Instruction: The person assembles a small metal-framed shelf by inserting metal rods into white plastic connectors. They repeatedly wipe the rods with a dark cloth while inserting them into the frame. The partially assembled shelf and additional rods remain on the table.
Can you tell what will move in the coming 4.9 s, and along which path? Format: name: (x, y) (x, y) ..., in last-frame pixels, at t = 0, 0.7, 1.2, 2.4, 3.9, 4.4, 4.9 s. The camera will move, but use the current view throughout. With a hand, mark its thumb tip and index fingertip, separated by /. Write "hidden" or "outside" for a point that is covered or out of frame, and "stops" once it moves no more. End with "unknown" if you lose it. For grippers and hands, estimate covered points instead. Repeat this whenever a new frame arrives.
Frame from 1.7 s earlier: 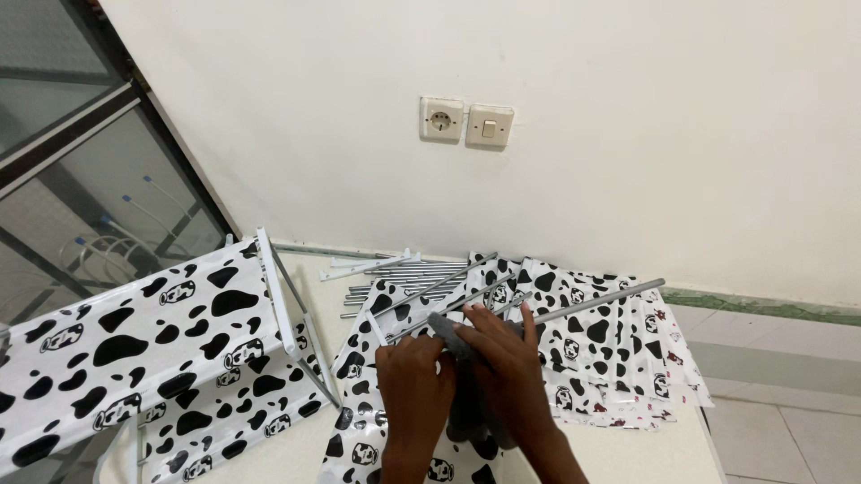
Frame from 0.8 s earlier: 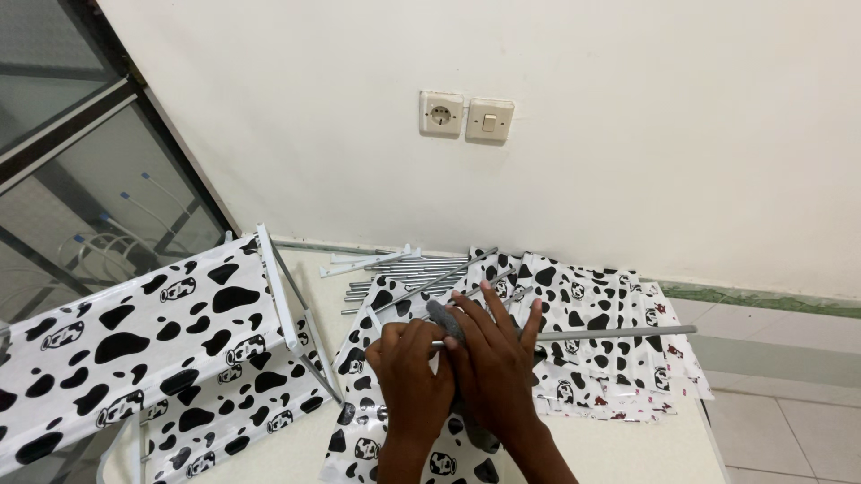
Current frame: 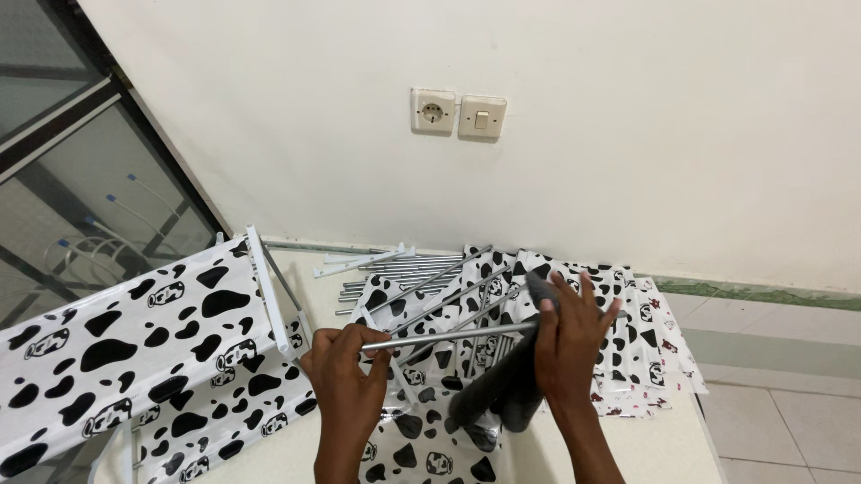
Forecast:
long silver metal rod: (491, 331) (503, 315) (559, 318) (552, 316) (554, 344) (537, 316) (524, 322)
dark gray cloth: (511, 372) (538, 339) (459, 396) (443, 364) (472, 408) (490, 388) (471, 384)
left hand: (387, 351)/(384, 348) (397, 344)/(398, 349) (438, 359)/(430, 354) (427, 343)/(426, 349) (450, 361)/(436, 339) (438, 345)/(432, 340) (419, 344)/(417, 339)
right hand: (552, 300)/(549, 282) (477, 320)/(480, 287) (461, 348)/(448, 331) (450, 341)/(444, 306) (464, 339)/(468, 328) (455, 340)/(461, 313) (499, 307)/(495, 307)

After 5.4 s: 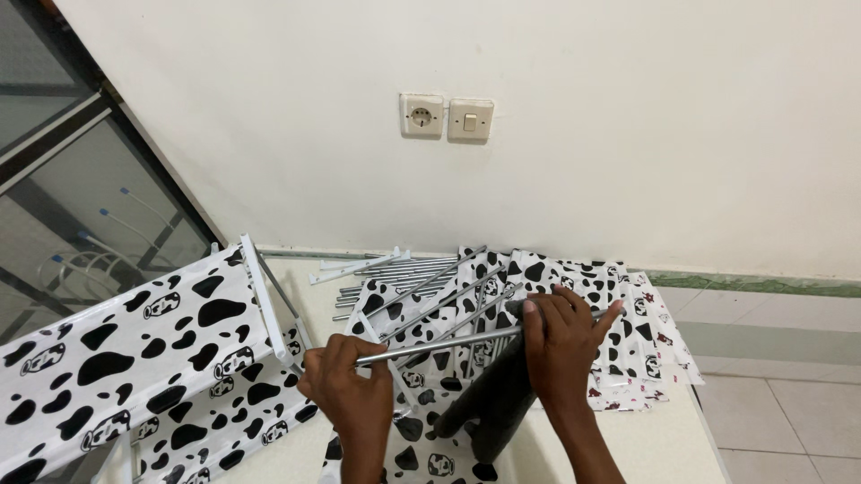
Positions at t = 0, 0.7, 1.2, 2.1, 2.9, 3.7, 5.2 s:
long silver metal rod: (487, 336) (455, 325) (535, 325) (522, 321) (458, 327) (439, 326) (539, 306)
dark gray cloth: (500, 387) (601, 322) (449, 406) (433, 403) (436, 391) (453, 376) (521, 390)
left hand: (381, 353)/(383, 355) (342, 368)/(348, 360) (426, 347)/(421, 347) (415, 348)/(410, 344) (352, 357)/(353, 354) (323, 362)/(326, 353) (460, 380)/(462, 372)
right hand: (522, 304)/(519, 304) (653, 297)/(640, 275) (437, 330)/(447, 331) (419, 344)/(423, 323) (440, 324)/(435, 304) (450, 320)/(450, 302) (486, 344)/(478, 356)

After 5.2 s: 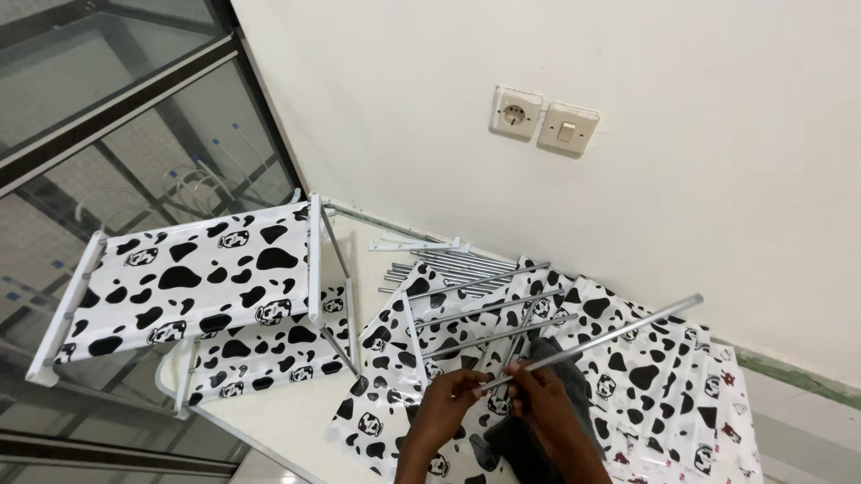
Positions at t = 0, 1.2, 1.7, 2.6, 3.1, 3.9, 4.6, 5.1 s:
long silver metal rod: (587, 346) (578, 310) (567, 326) (573, 331) (572, 332) stops
white plastic connector with attached rods: (474, 323) (467, 327) (483, 322) (492, 331) (493, 335) stops
left hand: (480, 390)/(484, 382) (412, 360)/(429, 377) (406, 370)/(428, 382) (400, 371)/(427, 382) stops
right hand: (517, 365)/(505, 373) (513, 336)/(501, 345) (493, 348)/(481, 356) (497, 351)/(481, 360) stops

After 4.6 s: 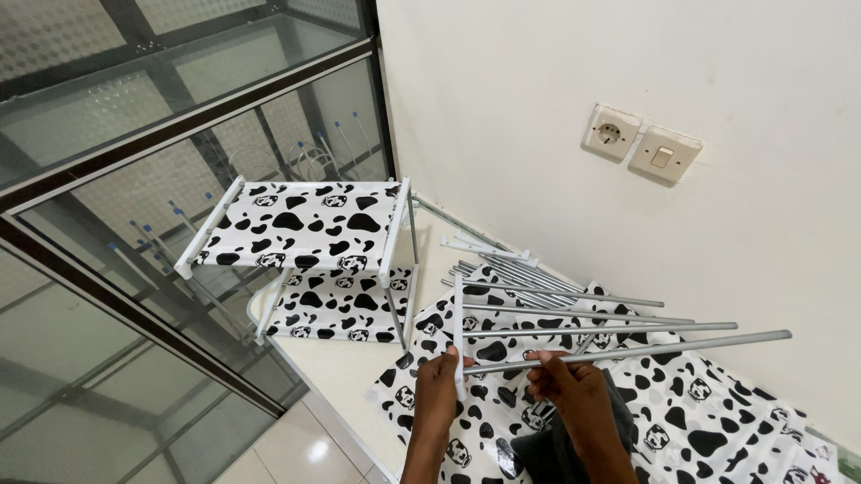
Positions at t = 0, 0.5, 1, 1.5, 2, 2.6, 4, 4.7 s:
long silver metal rod: (626, 354) (624, 354) (623, 355) (622, 355) (622, 355) (632, 359) (619, 335) (614, 339)
white plastic connector with attached rods: (546, 323) (545, 322) (544, 322) (542, 322) (542, 324) (542, 316) (530, 308) (524, 303)
right hand: (547, 354)/(530, 362) (546, 355)/(530, 364) (546, 355)/(529, 363) (546, 356)/(528, 363) (544, 354)/(529, 363) (548, 358)/(535, 351) (551, 350)/(539, 341) (568, 349)/(556, 332)

